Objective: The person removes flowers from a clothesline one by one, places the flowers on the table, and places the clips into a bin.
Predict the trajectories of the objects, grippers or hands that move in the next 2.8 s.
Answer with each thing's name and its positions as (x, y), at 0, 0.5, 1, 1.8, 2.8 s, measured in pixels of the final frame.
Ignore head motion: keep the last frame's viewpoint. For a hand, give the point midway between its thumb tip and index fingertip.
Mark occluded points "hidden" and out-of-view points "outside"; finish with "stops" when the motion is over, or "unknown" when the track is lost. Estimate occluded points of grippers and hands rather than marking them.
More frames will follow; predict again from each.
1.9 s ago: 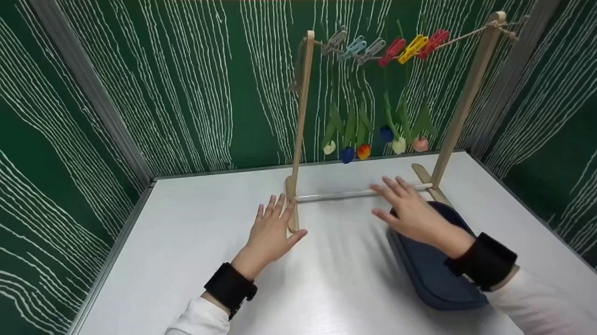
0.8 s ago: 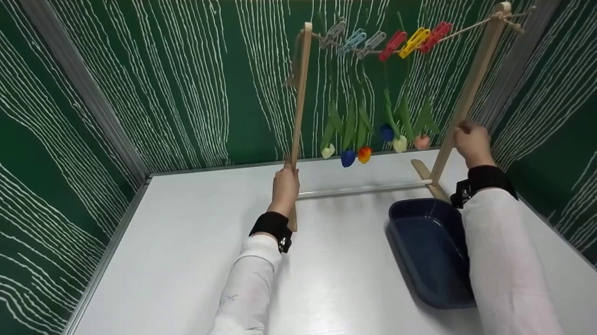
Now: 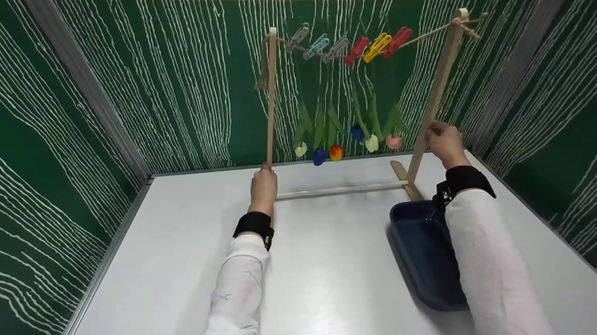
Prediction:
wooden clothesline rack: (340, 190) (317, 191) (296, 197) (294, 213) (296, 243)
pink tulip: (394, 117) (366, 121) (339, 128) (340, 143) (351, 175)
white tulip: (373, 118) (343, 121) (317, 129) (316, 143) (322, 175)
blue tulip: (357, 114) (327, 117) (302, 124) (299, 137) (303, 169)
orange-red tulip: (333, 125) (303, 126) (278, 134) (274, 147) (272, 176)
red clothespin: (397, 42) (360, 45) (329, 52) (328, 61) (340, 85)
yellow clothespin: (377, 47) (340, 50) (308, 56) (307, 67) (313, 91)
red clothespin: (356, 51) (320, 54) (288, 60) (283, 70) (284, 95)
gray clothespin: (335, 49) (299, 52) (265, 59) (258, 70) (255, 94)
left hand: (283, 167) (258, 170) (235, 176) (226, 192) (218, 224)
right hand: (439, 126) (411, 122) (387, 130) (390, 147) (405, 179)

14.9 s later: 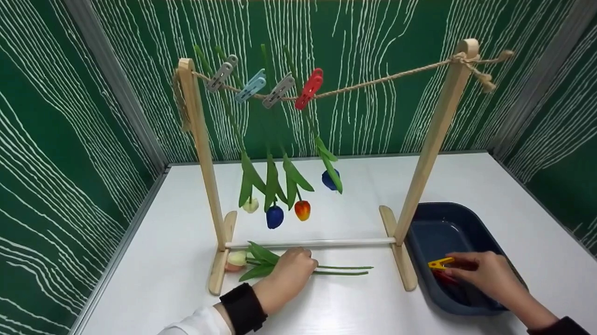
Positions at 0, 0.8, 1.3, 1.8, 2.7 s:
white tulip: (294, 263) (289, 272) stops
left hand: (321, 265) (316, 268) (328, 260) (344, 196) (329, 128)
right hand: (457, 262) (457, 271) (453, 252) (426, 198) (347, 78)

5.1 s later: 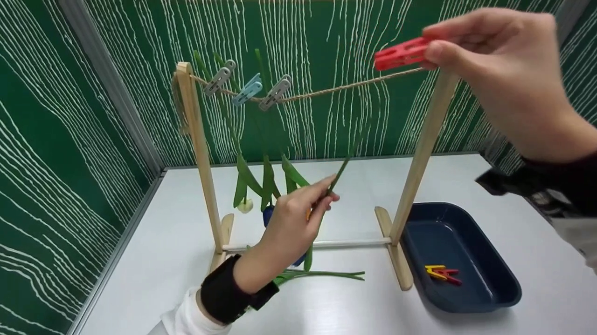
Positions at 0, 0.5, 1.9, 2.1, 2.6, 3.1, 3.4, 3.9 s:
blue tulip: hidden (304, 236) (289, 269) stops
red clothespin: hidden (479, 111) (445, 264) (443, 268) stops

